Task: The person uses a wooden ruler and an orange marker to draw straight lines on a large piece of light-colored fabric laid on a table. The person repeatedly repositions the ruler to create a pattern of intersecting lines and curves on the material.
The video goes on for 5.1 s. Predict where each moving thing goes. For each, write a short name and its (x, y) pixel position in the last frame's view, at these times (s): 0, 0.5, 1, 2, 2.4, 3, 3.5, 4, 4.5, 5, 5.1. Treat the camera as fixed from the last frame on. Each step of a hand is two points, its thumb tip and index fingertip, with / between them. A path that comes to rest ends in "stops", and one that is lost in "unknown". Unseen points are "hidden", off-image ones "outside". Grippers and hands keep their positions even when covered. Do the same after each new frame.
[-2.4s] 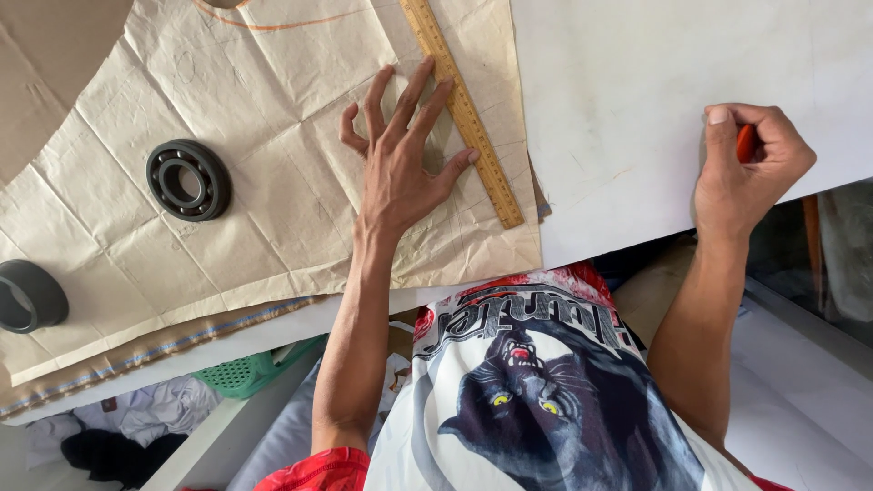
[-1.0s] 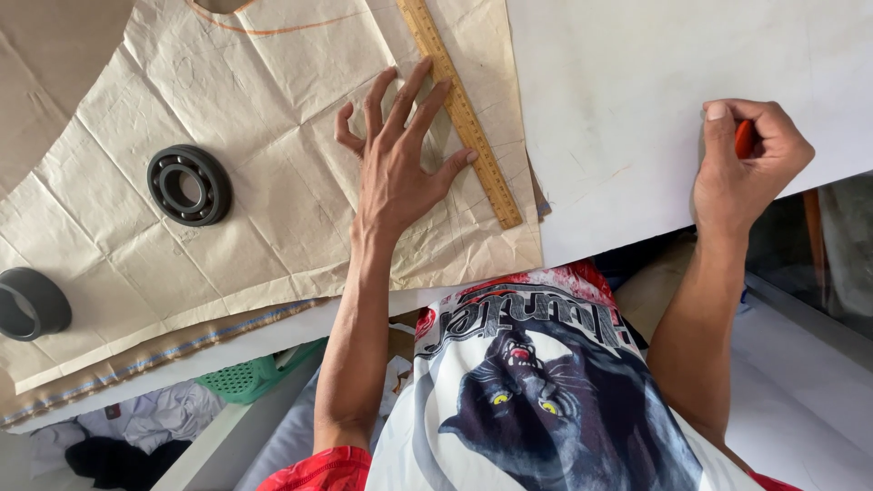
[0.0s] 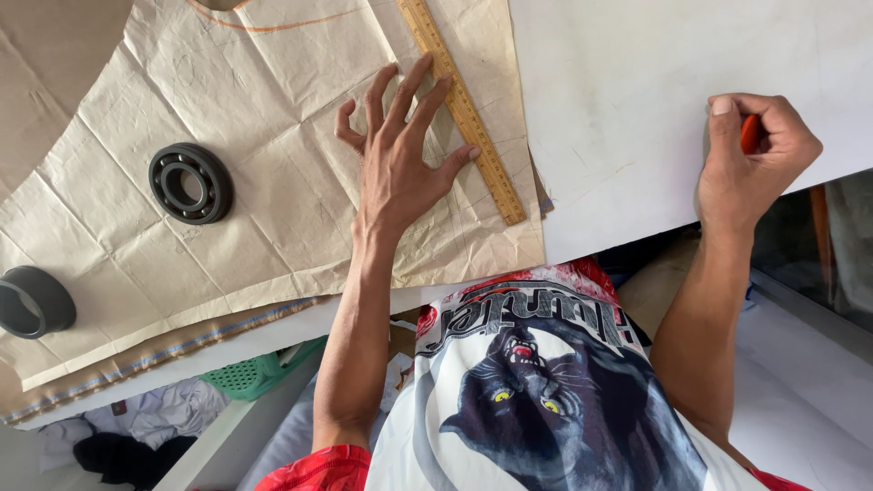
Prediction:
orange tailor's chalk: (750, 132) (750, 133) (751, 133) (750, 134) (751, 134) (616, 106) (551, 82) (541, 86) (546, 87) (542, 116) (540, 116)
left hand: (481, 146)/(451, 87) (483, 145)/(451, 86) (483, 145)/(451, 87) (482, 146)/(453, 88) (483, 146)/(452, 88) (482, 149)/(452, 89) (481, 150)/(445, 78) (480, 159)/(438, 44) (483, 155)/(431, 51) (481, 145)/(441, 77) (484, 143)/(442, 77)
right hand: (720, 93)/(711, 113) (722, 98)/(710, 112) (722, 95)/(709, 115) (719, 95)/(710, 115) (720, 97)/(710, 117) (571, 94)/(576, 91) (505, 82)/(520, 89) (499, 87)/(508, 96) (504, 88)/(513, 95) (482, 131)/(525, 112) (477, 135)/(525, 113)

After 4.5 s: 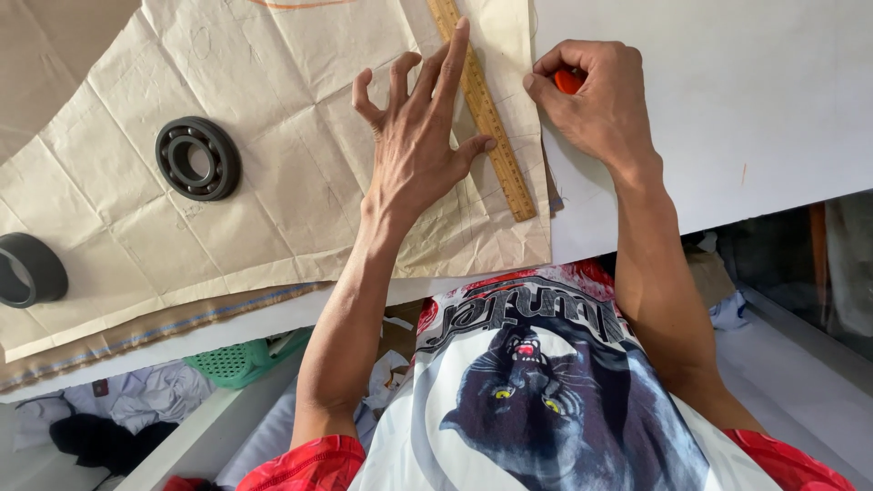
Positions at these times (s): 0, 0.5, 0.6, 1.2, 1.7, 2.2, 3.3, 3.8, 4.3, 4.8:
orange tailor's chalk: (567, 80) (560, 110) (558, 110) (556, 111) (556, 110) (557, 111) (574, 102) (568, 115) (566, 142) (571, 175)
left hand: (498, 146)/(457, 33) (498, 135)/(463, 63) (500, 133)/(464, 62) (502, 134)/(462, 59) (501, 133)/(463, 60) (502, 134)/(463, 61) (507, 142)/(465, 29) (507, 135)/(466, 39) (512, 135)/(465, 48) (507, 133)/(466, 60)
right hand: (525, 79)/(533, 87) (498, 122)/(543, 106) (494, 125)/(542, 107) (495, 132)/(543, 104) (495, 131)/(544, 105) (500, 130)/(543, 105) (530, 103)/(541, 101) (529, 121)/(546, 122) (512, 157)/(546, 141) (526, 187)/(552, 159)

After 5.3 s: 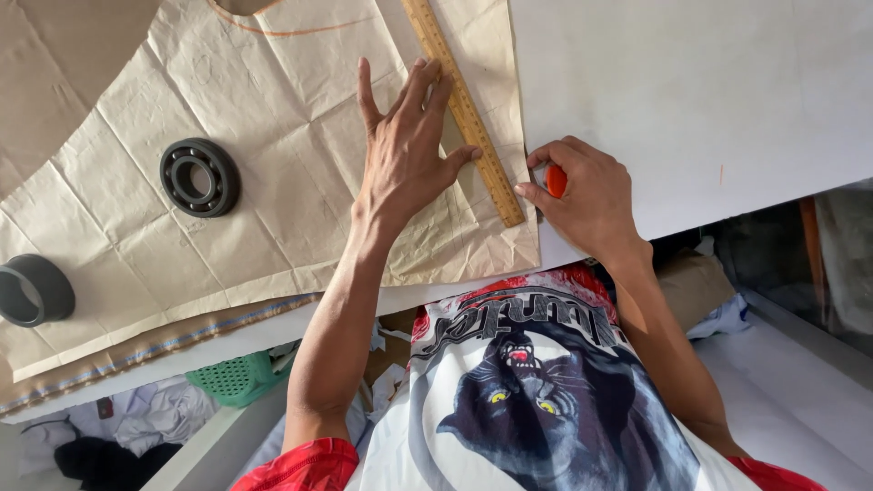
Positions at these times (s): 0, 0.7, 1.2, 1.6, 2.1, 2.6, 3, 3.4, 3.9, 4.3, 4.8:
left hand: (483, 152)/(448, 74) (485, 147)/(447, 77) (483, 153)/(445, 75) (475, 156)/(443, 83) (476, 153)/(442, 79) (479, 154)/(442, 78) (480, 151)/(442, 76) (479, 146)/(443, 77) (480, 145)/(442, 78) (478, 155)/(446, 48) (450, 130)/(488, 36)
right hand: (522, 186)/(534, 168) (522, 199)/(533, 167) (518, 205)/(533, 166) (516, 206)/(533, 167) (516, 206)/(534, 166) (516, 204)/(533, 166) (516, 205)/(534, 166) (516, 204)/(535, 166) (515, 205)/(534, 167) (518, 173)/(527, 162) (514, 170)/(519, 168)

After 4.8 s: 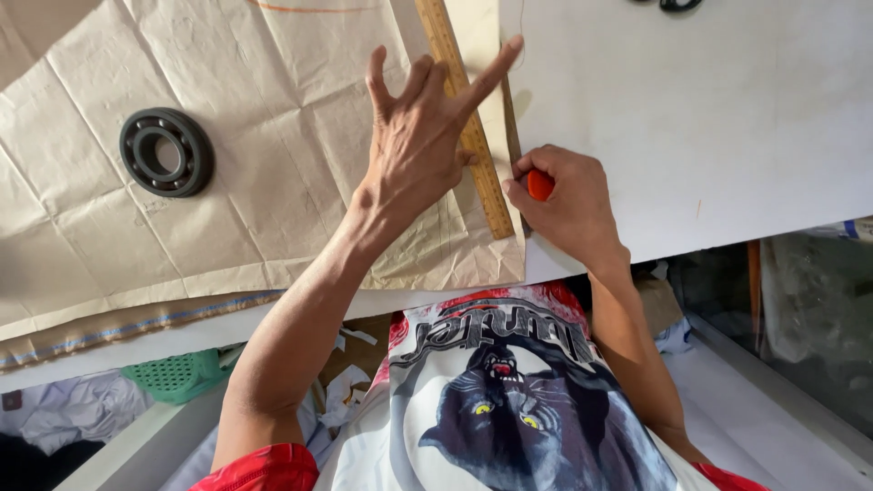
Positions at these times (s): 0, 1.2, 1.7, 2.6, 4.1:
wooden ruler: (465, 109) (450, 95) (447, 88) (454, 104) (458, 97)
orange tailor's chalk: (540, 184) outside outside (510, 181) (535, 94)
left hand: (451, 136)/(508, 48) (430, 159)/(450, 106) (436, 159)/(448, 105) (429, 151)/(450, 104) (467, 161)/(442, 82)
right hand: (511, 184)/(516, 182) outside outside (504, 175)/(508, 165) (536, 75)/(520, 64)

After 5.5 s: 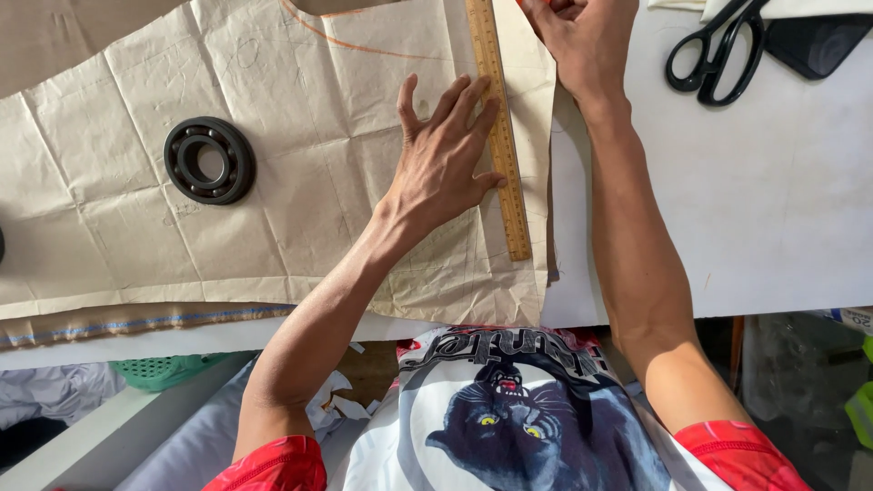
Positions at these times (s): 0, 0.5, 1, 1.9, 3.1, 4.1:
wooden ruler: (498, 125) (497, 123) (497, 125) (495, 121) (605, 154) (445, 82)
orange tailor's chalk: (525, 5) (516, 11) (558, 84) (634, 216) hidden (633, 124)
left hand: (502, 187)/(493, 104) (505, 191)/(492, 106) (507, 191)/(490, 104) (474, 169)/(487, 111) (430, 471)/(388, 419) (505, 131)/(479, 86)
right hand: outside/(548, 23) outside/(555, 22) outside/(543, 28) (650, 208)/(637, 211) (629, 280)/(628, 287) (589, 95)/(597, 89)

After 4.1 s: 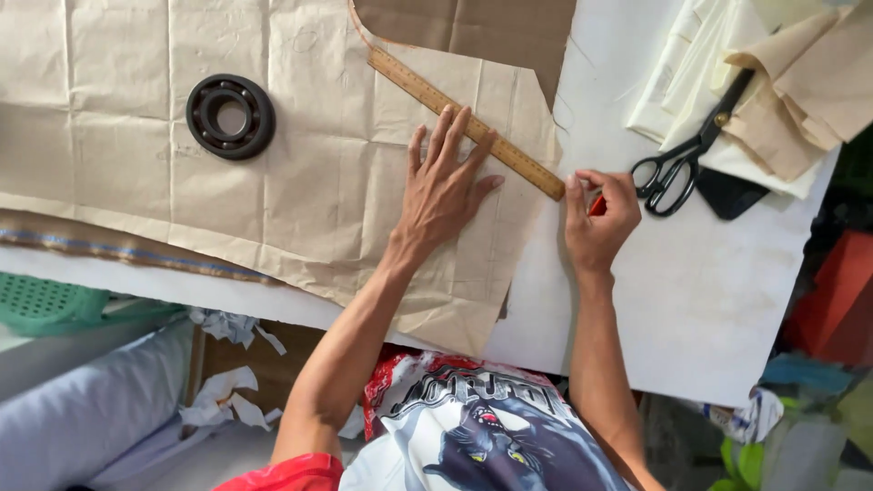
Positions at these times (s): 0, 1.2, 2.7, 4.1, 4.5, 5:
wooden ruler: (467, 124) (470, 114) (490, 66) (477, 62) stops
orange tailor's chalk: (597, 206) (589, 197) (610, 165) (605, 98) (605, 83) (605, 89)
left hand: (503, 178)/(493, 137) (513, 179)/(496, 123) (525, 129)/(510, 74) (499, 117)/(471, 65) (495, 109)/(470, 61) (496, 106)/(469, 53)
right hand: (572, 173)/(578, 171) (565, 167)/(574, 152) (591, 134)/(596, 122) (561, 93)/(566, 63) stops

